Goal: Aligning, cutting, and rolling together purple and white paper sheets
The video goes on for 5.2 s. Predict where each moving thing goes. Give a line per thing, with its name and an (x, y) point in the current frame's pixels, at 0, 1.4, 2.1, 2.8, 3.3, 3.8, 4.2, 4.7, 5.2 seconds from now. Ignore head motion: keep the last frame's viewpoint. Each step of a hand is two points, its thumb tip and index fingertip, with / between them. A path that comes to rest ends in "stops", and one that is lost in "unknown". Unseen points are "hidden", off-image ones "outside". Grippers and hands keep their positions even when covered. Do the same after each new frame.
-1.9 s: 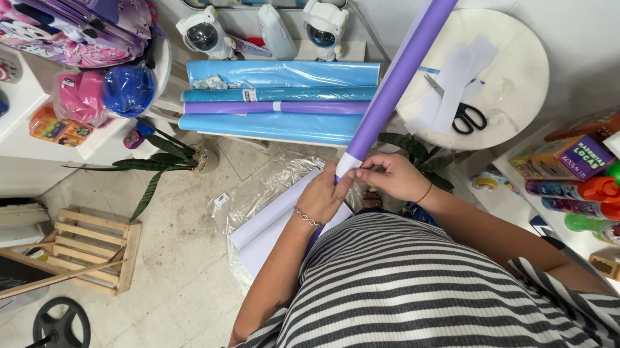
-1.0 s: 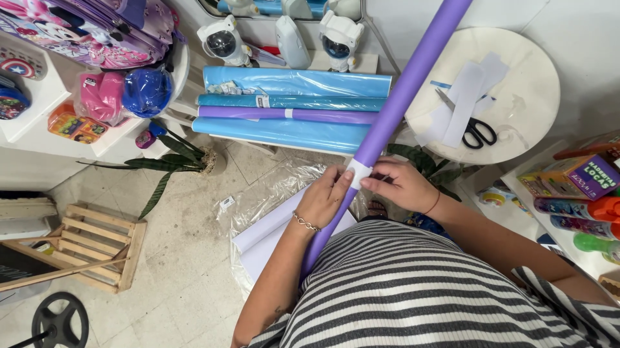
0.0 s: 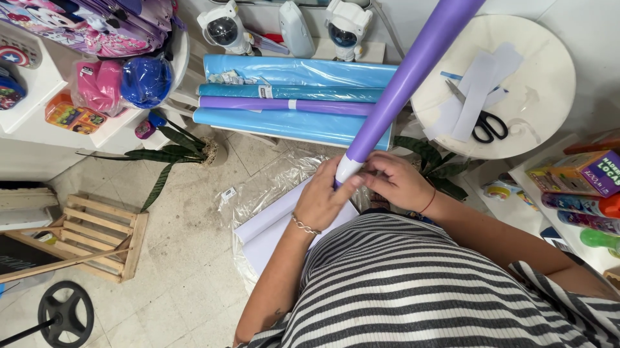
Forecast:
black-handled scissors: (480, 119) (480, 119) (480, 119) (480, 119) (480, 119) (480, 119) (478, 117) (493, 111) (543, 118)
small roll of clear yellowish tape: hidden hidden hidden hidden hidden (378, 192) (376, 172) stops
left hand: (365, 177)/(350, 158) (345, 178)/(343, 164) (347, 183)/(346, 162) (344, 182)/(355, 166) (362, 186)/(355, 166) (373, 181)/(358, 162) (370, 174)/(356, 156) (369, 175)/(355, 161) (368, 180)/(355, 164)
right hand: (356, 178)/(365, 177) (360, 183)/(364, 178) (362, 181)/(364, 183) (365, 185)/(366, 182) (370, 180)/(370, 183) (378, 180)/(374, 191) (478, 134)/(486, 124) (493, 122)/(505, 124) (547, 133)/(587, 136)

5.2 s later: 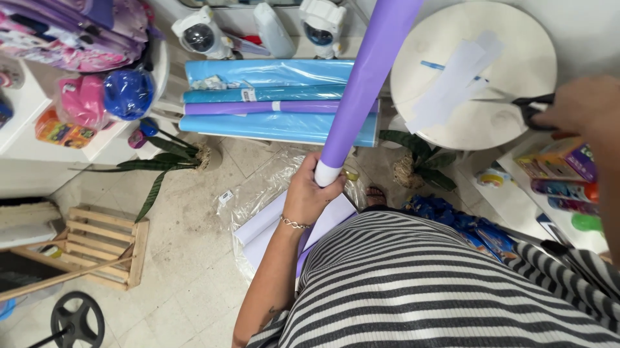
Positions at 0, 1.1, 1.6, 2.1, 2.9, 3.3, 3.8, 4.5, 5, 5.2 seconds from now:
purple paper roll with white band: (327, 173) (326, 168) (324, 169) (329, 171) (306, 167) (317, 172) (315, 170) (283, 164) (295, 161) (289, 164)
black-handled scissors: (523, 104) (405, 158) (397, 160) (402, 167) (459, 100) stops
small roll of clear yellowish tape: (351, 175) hidden (346, 155) (340, 159) (330, 165) (343, 173) (344, 171) (449, 163) (492, 160) (493, 160)
left hand: (345, 180)/(332, 164) (340, 174)/(327, 155) (341, 176)/(326, 156) (343, 177)/(330, 158) (328, 172)/(313, 155) (342, 179)/(328, 158) (338, 168)/(321, 152) (305, 157)/(288, 141) (317, 157)/(300, 144) (311, 158)/(293, 148)
right hand: (528, 120)/(568, 121) (440, 167)/(463, 152) (466, 129)/(474, 129) (512, 166)/(478, 161) (461, 116)/(474, 122) (347, 191)/(333, 150) (341, 167)/(337, 162) (406, 159)/(407, 156) (488, 145)/(493, 145) (489, 145)/(493, 147)

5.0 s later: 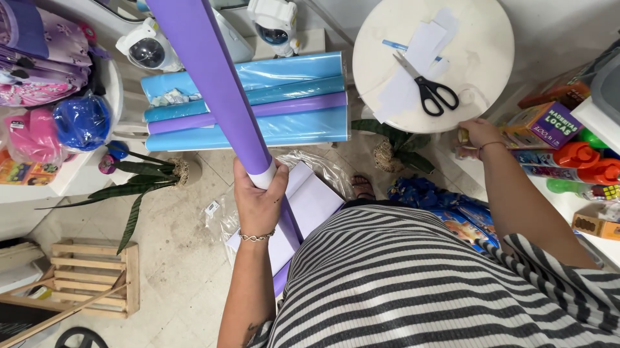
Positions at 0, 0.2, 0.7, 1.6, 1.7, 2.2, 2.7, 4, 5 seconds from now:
purple paper roll with white band: (263, 176) (257, 179) (256, 184) (285, 172) (296, 172) (289, 151) (267, 118) (256, 118) (233, 127)
left hand: (284, 168)/(265, 157) (279, 170)/(259, 163) (279, 174)/(262, 165) (301, 177)/(272, 150) (310, 181)/(282, 151) (286, 189)/(253, 166) (286, 232)/(264, 225) (314, 256)/(305, 250) (294, 172)/(295, 173)
right hand: (458, 123)/(464, 121) (459, 123)/(464, 123) (460, 121)/(464, 128) (304, 196)/(285, 160) (304, 191)/(287, 161) (291, 143)/(295, 144) (272, 111)/(275, 118) (323, 118)/(322, 105) (348, 116)/(360, 119)

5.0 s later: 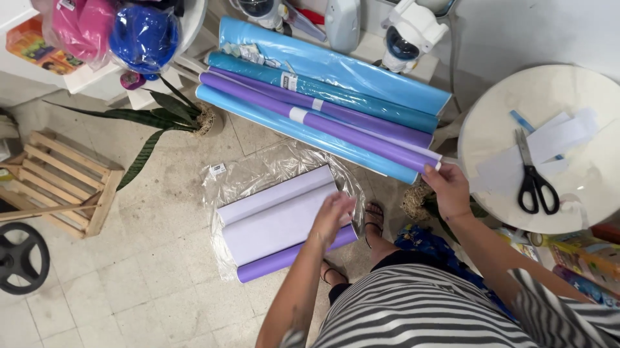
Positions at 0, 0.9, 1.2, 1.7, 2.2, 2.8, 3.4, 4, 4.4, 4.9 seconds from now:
purple paper roll with white band: (299, 115) (350, 129) (307, 131) (317, 153) (371, 223) (333, 174) (292, 105) (269, 127) (269, 127) hidden
left hand: (348, 196)/(342, 193) (361, 134)/(366, 146) (367, 143)/(354, 151) (287, 136)/(296, 135) (207, 155)/(175, 151) (219, 179)/(184, 185) (282, 217)/(267, 211) (290, 234)/(283, 229) (295, 250)/(293, 248) (321, 240)/(321, 238)
right hand: (427, 163)/(436, 171) (476, 194)/(492, 157) (420, 212)/(433, 174) (422, 233)/(417, 220) (455, 232)/(451, 218) (420, 202)/(425, 196) (386, 140)/(392, 123) (353, 182)/(347, 176) (346, 219)/(347, 218) (334, 188)/(337, 187)

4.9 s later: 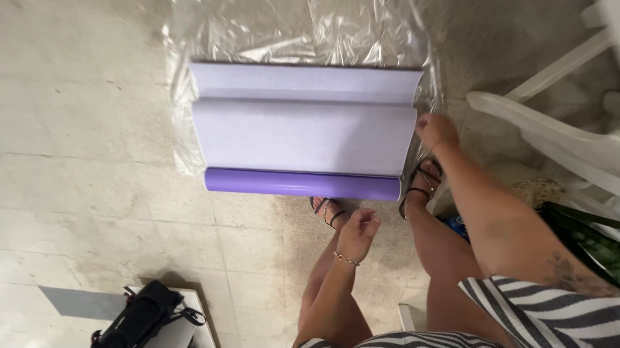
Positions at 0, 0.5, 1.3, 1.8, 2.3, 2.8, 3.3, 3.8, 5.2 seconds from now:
purple paper sheet with white back: (304, 130) (300, 121) (307, 111) (310, 116) (323, 117) (324, 138) (291, 207) (226, 320) hidden
curled stack of purple and white sheets: (302, 183) (302, 183) (299, 180) (299, 181) (305, 181) (292, 186) (314, 201) (318, 234) hidden
left hand: (378, 221)/(373, 213) (365, 149)/(367, 152) (369, 140)/(371, 147) (362, 141)/(364, 147) (362, 147)/(363, 152) (349, 189)/(347, 191) (362, 234)/(364, 233) (350, 241)/(356, 239) outside
right hand: (416, 126)/(417, 125) (398, 92)/(399, 95) (396, 163)/(384, 127) (408, 172)/(397, 154) (416, 146)/(416, 140) (435, 159)/(438, 155) (446, 138)/(451, 135) (415, 155)/(427, 143) unknown

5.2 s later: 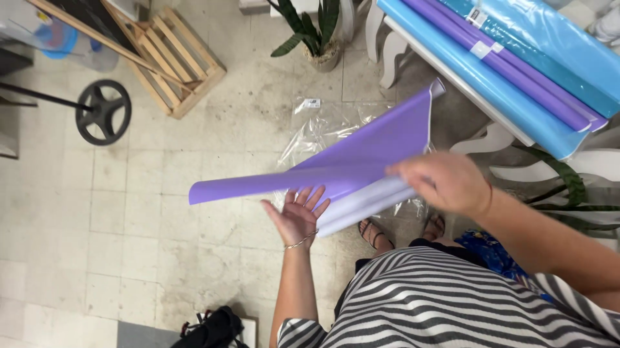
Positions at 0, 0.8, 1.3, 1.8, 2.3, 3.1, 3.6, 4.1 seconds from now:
purple paper sheet with white back: (334, 174) (404, 195) (371, 205) (320, 227) (293, 278) (364, 307) (347, 322) outside
left hand: (263, 201)/(301, 183) (364, 159)/(358, 158) (350, 163)/(347, 160) (312, 189)/(307, 184) (308, 245)/(306, 236) (251, 320)/(258, 304) (198, 284)/(203, 282) outside
right hand: (401, 178)/(395, 174) (557, 291)/(553, 284) (399, 322)/(402, 314) outside/(274, 336) (317, 311)/(314, 291) (396, 303)/(401, 291) outside/(503, 330) outside

